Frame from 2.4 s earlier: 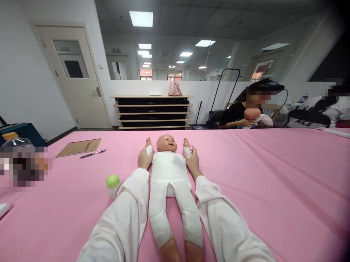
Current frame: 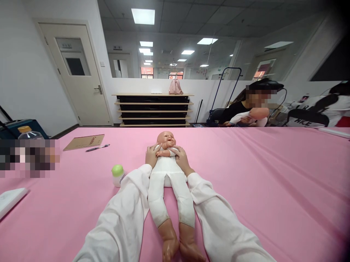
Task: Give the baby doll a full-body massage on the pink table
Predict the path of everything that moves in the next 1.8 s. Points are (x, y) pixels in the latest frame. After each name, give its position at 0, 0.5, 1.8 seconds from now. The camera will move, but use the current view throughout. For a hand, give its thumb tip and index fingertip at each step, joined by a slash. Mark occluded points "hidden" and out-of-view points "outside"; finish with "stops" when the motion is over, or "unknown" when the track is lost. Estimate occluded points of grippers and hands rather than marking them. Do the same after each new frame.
right hand: (177, 155)/(168, 149) (196, 153)/(201, 153) (179, 154)/(173, 147)

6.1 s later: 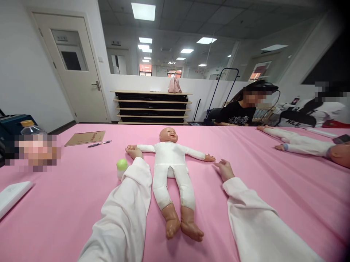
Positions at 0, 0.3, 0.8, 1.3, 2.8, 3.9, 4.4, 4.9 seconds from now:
right hand: (213, 162)/(219, 158) (193, 251)/(188, 206) (218, 222)/(216, 211) (187, 158)/(179, 147) (183, 177)/(175, 169) (215, 203)/(208, 195) (165, 172)/(157, 170) (204, 183)/(196, 176)

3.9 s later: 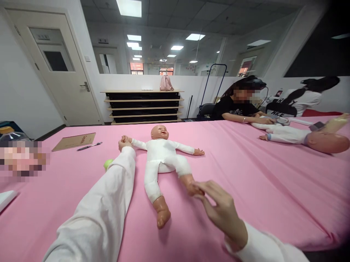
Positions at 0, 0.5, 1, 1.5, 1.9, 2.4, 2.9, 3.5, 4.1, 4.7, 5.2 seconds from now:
right hand: (198, 192)/(191, 185) (154, 168)/(147, 167) (187, 174)/(180, 168) (204, 189)/(201, 184) (156, 171)/(149, 172) (189, 204)/(184, 199) (185, 225)/(182, 218) (197, 163)/(195, 162) unknown

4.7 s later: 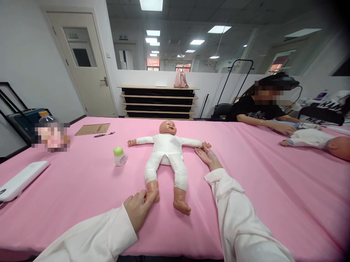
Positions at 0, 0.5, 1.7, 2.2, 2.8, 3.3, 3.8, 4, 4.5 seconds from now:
left hand: (145, 199)/(155, 190) (139, 193)/(142, 188) (186, 159)/(186, 161) (159, 177)/(170, 175) (171, 166)/(180, 167) (184, 163)/(188, 163) (165, 204)/(172, 202) (166, 166)/(177, 165) (183, 158)/(185, 159)
right hand: (203, 146)/(200, 142) (208, 146)/(208, 140) (166, 140)/(166, 138) (197, 131)/(196, 128) (193, 125)/(192, 122) (168, 141)/(165, 138) (203, 139)/(203, 136) (194, 126)/(196, 121) (166, 140)/(165, 140)

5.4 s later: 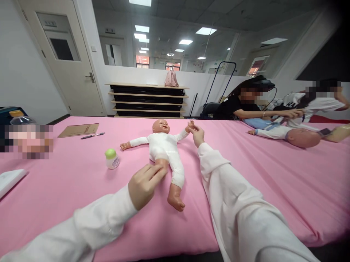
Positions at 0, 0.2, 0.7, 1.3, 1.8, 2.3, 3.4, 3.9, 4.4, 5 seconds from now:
left hand: (157, 175)/(168, 172) (174, 158)/(180, 155) (174, 160)/(179, 158) (154, 205)/(158, 202) (158, 209)/(158, 198) (160, 187)/(161, 179) (173, 176)/(171, 175) (164, 173)/(168, 174) (168, 157)/(169, 159) (156, 205)/(158, 198)

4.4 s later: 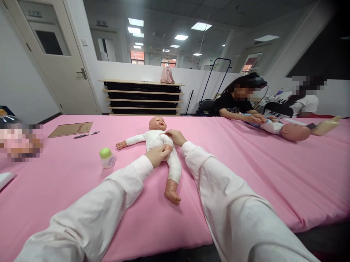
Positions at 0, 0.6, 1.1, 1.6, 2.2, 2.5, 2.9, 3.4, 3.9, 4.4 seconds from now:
left hand: (165, 154)/(166, 156) (154, 202)/(155, 195) (155, 210)/(158, 196) (158, 218)/(163, 202) (153, 207)/(158, 193) (143, 168)/(139, 161) (155, 168)/(150, 156) (155, 168)/(149, 156) (177, 145)/(180, 136) (195, 139)/(193, 133)
right hand: (166, 136)/(164, 135) (195, 138)/(197, 139) (197, 142)/(201, 141) (197, 146)/(200, 142) (197, 146)/(201, 142) (185, 151)/(187, 149) (176, 152)/(172, 149) (175, 153)/(174, 148) (193, 141)/(195, 141) (196, 140)/(196, 140)

